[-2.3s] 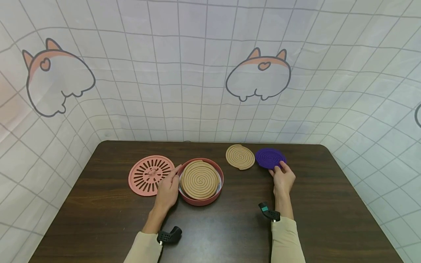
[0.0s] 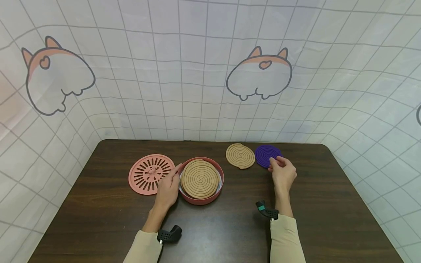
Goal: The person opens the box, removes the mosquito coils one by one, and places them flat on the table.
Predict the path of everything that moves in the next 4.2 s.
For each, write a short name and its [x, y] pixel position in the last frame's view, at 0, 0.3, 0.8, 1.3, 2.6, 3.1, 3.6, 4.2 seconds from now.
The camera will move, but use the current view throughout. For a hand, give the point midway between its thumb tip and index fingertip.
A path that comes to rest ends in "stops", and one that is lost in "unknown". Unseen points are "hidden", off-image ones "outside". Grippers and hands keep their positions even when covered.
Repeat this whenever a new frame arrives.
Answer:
right hand: [270, 156] [266, 153] [258, 150] [252, 150] [232, 153] [223, 158] [217, 162] [212, 165]

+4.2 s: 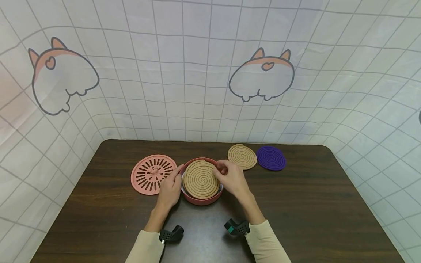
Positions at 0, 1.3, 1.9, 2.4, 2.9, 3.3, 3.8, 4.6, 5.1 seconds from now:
tan mosquito coil: [202, 180] [200, 180] [200, 179] [205, 176] [216, 169] [227, 164] [237, 161] [252, 156] [259, 153]
right hand: [214, 166] [211, 171] [211, 173] [216, 169] [226, 164] [238, 160] [246, 157] [260, 153] [267, 152]

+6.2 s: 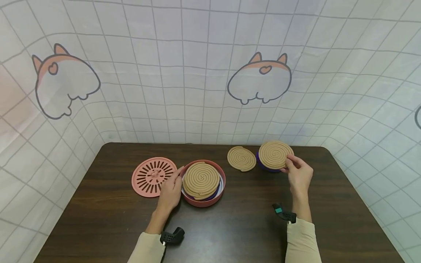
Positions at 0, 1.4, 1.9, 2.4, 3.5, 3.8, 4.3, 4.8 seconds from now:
tan mosquito coil: [276, 155] [300, 157] [301, 159] [299, 160] stops
right hand: [282, 156] [304, 159] [306, 160] [304, 161] [305, 158] [305, 154] [300, 148] [291, 144]

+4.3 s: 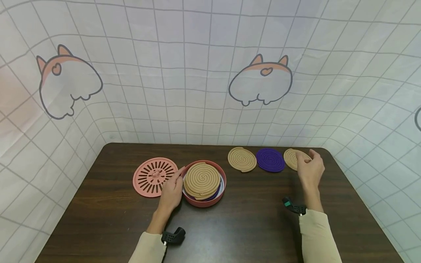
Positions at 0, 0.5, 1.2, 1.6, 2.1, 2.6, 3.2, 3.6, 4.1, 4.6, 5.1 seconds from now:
right hand: [300, 149] [291, 145] [263, 146] [250, 149] [235, 153] [223, 158] [213, 167] [211, 170] [211, 174] [209, 172] [207, 174]

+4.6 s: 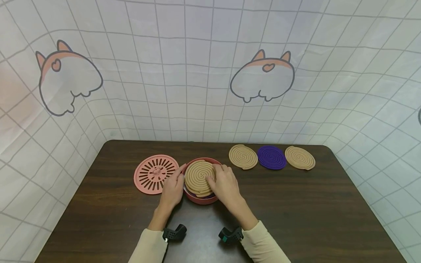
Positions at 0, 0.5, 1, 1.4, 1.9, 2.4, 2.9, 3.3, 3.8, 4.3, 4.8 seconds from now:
tan mosquito coil: [201, 176] [201, 176] [200, 176] [200, 177] [200, 178] [200, 178] [200, 177] [204, 174] [211, 173] [220, 171] [231, 167]
right hand: [210, 170] [208, 172] [209, 169] [209, 170] [207, 174] [207, 173] [208, 173] [213, 170] [220, 168] [230, 167] [241, 164]

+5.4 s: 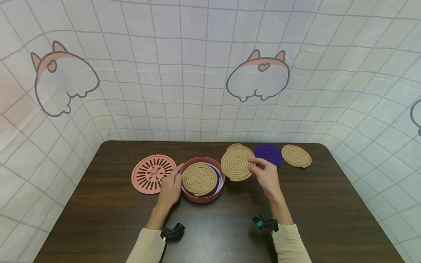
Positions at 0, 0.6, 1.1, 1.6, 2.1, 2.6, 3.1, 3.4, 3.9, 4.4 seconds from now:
tan mosquito coil: [237, 164] [241, 165] [239, 174] [238, 180] [238, 181] [241, 184] [245, 182] stops
right hand: [246, 161] [249, 162] [246, 168] [245, 172] [245, 174] [249, 172] [251, 171] [252, 172] [253, 172] [251, 167]

